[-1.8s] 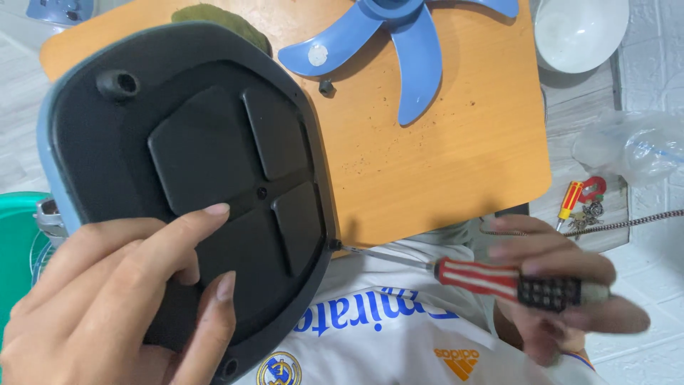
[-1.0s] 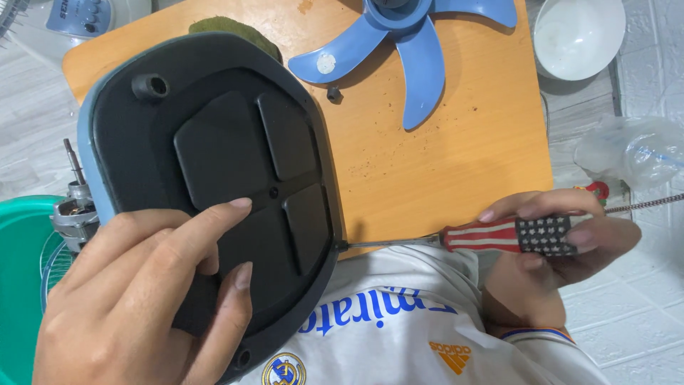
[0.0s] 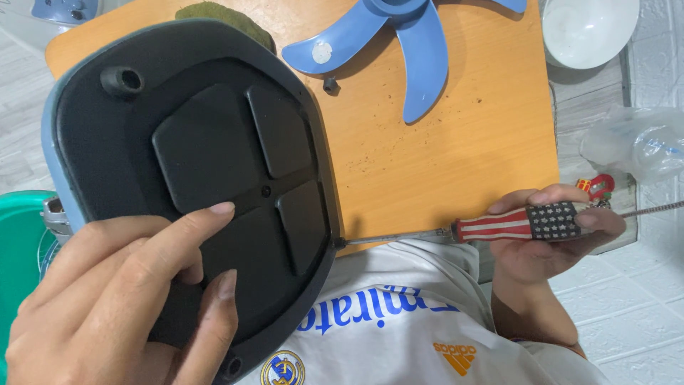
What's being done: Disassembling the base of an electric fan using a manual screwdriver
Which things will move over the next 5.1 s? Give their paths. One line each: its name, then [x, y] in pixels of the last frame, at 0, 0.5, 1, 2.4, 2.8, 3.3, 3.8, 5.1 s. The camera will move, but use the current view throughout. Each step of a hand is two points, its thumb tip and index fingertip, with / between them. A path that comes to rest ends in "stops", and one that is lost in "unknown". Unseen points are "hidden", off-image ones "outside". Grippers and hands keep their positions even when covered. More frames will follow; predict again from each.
stars-and-stripes screwdriver: [481, 228] [482, 240] [480, 229] [477, 239] [476, 238] [477, 247] [475, 237] [477, 247]
black and blue fan base: [203, 199] [202, 203] [204, 205] [198, 207] [198, 209] [197, 210] [202, 214] [197, 211]
right hand: [535, 244]/[579, 222] [510, 250]/[571, 233] [542, 257]/[566, 207] [535, 260]/[569, 220] [525, 253]/[561, 214] [526, 274]/[561, 232] [511, 265]/[552, 220] [523, 272]/[562, 242]

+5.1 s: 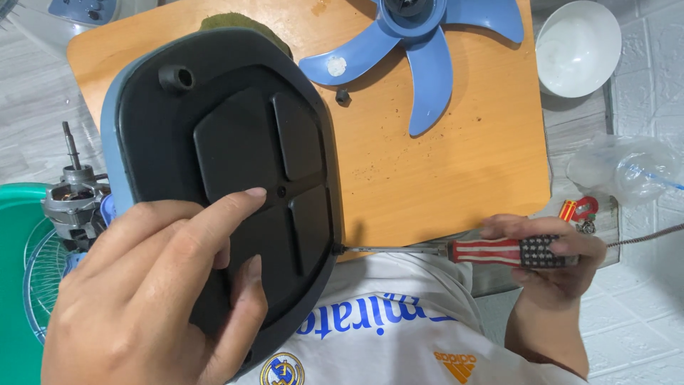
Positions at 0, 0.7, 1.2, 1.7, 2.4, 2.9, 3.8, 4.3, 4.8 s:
left hand: [237, 274]/[248, 200] [239, 268]/[253, 196] [244, 269]/[259, 197] [247, 269]/[261, 197] [245, 267]/[259, 195] [244, 267]/[259, 188] [243, 272]/[263, 189] [245, 271]/[263, 190] [246, 263]/[262, 184]
right hand: [519, 276]/[557, 248] [520, 278]/[554, 246] [534, 272]/[568, 238] [521, 266]/[560, 223] [547, 268]/[579, 230] [531, 262]/[541, 226] [561, 267]/[583, 252] [503, 276]/[536, 240] [505, 258]/[499, 229]

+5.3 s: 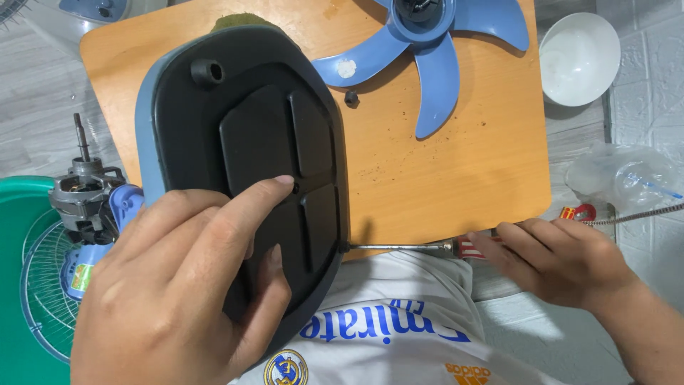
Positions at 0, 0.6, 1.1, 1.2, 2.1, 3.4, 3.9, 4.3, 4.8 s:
stars-and-stripes screwdriver: [468, 248] [469, 252] [473, 257] [473, 257] [499, 231] [350, 92] [410, 82] [382, 81] [375, 85]
black and blue fan base: [246, 195] [249, 196] [250, 200] [250, 200] [253, 207] [264, 198] stops
small black rubber foot with screw: [351, 98] [351, 98] [351, 98] [351, 98] [351, 98] hidden [375, 109] [362, 105] [357, 104]
left hand: [256, 262]/[274, 183] [257, 253]/[272, 169] [255, 256]/[269, 171] [256, 256]/[270, 172] [265, 264]/[274, 188] [264, 274]/[274, 205] [268, 273]/[279, 203] [266, 270]/[277, 201] [269, 269]/[281, 198]
right hand: [497, 242]/[474, 224] [495, 265]/[469, 236] [485, 273]/[466, 242] [484, 272]/[465, 242] [494, 263]/[486, 236] [358, 113]/[362, 105] [376, 116]/[376, 103] [357, 110]/[357, 96] [352, 113]/[353, 102]

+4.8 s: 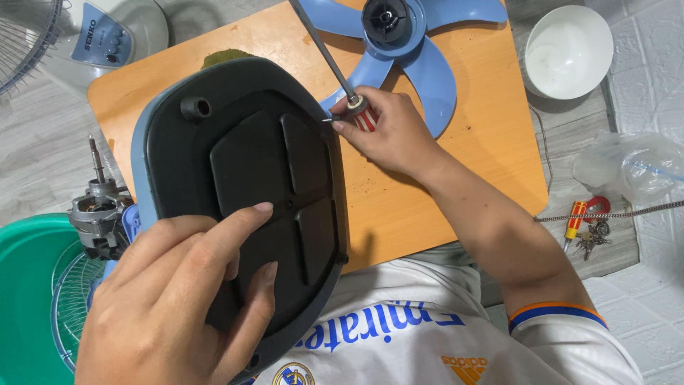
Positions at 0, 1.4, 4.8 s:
stars-and-stripes screwdriver: [354, 99] [368, 83] [467, 136]
small black rubber foot with screw: [336, 119] [323, 128] [408, 46]
right hand: [336, 127]/[336, 117] [367, 97]/[343, 69] [500, 163]/[541, 143]

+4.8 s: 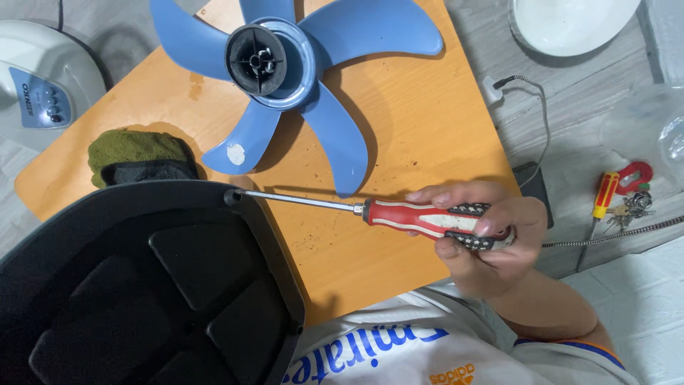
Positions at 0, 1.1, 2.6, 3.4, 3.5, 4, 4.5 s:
stars-and-stripes screwdriver: [395, 214] [389, 188] [383, 133] [377, 144] [379, 139] [384, 141] [377, 120]
black and blue fan base: hidden [150, 305] outside outside outside outside outside
small black rubber foot with screw: [232, 197] [228, 216] [245, 217] [247, 216] [249, 215] [250, 211] [252, 197]
right hand: [440, 247]/[487, 223] [446, 203]/[491, 177] [459, 105]/[504, 34] [422, 117]/[498, 54] [424, 110]/[501, 47] [440, 115]/[518, 55] [432, 106]/[487, 22]

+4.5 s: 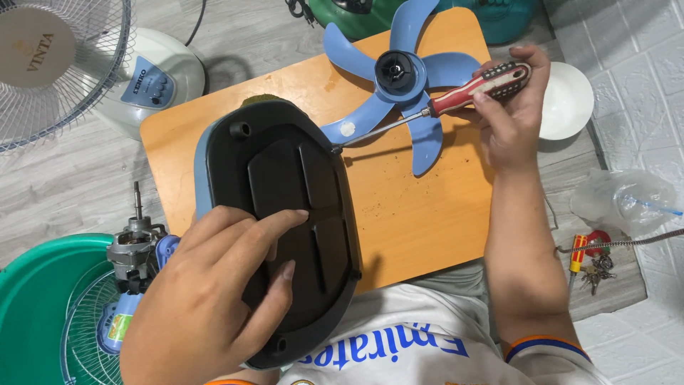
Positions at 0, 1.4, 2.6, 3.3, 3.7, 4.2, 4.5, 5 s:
right hand: [480, 99]/[520, 51] [479, 89]/[525, 58] [480, 91]/[526, 71] [485, 94]/[530, 70] [485, 96]/[530, 71] [490, 95]/[525, 63] [501, 88]/[539, 44] [502, 85]/[534, 50]

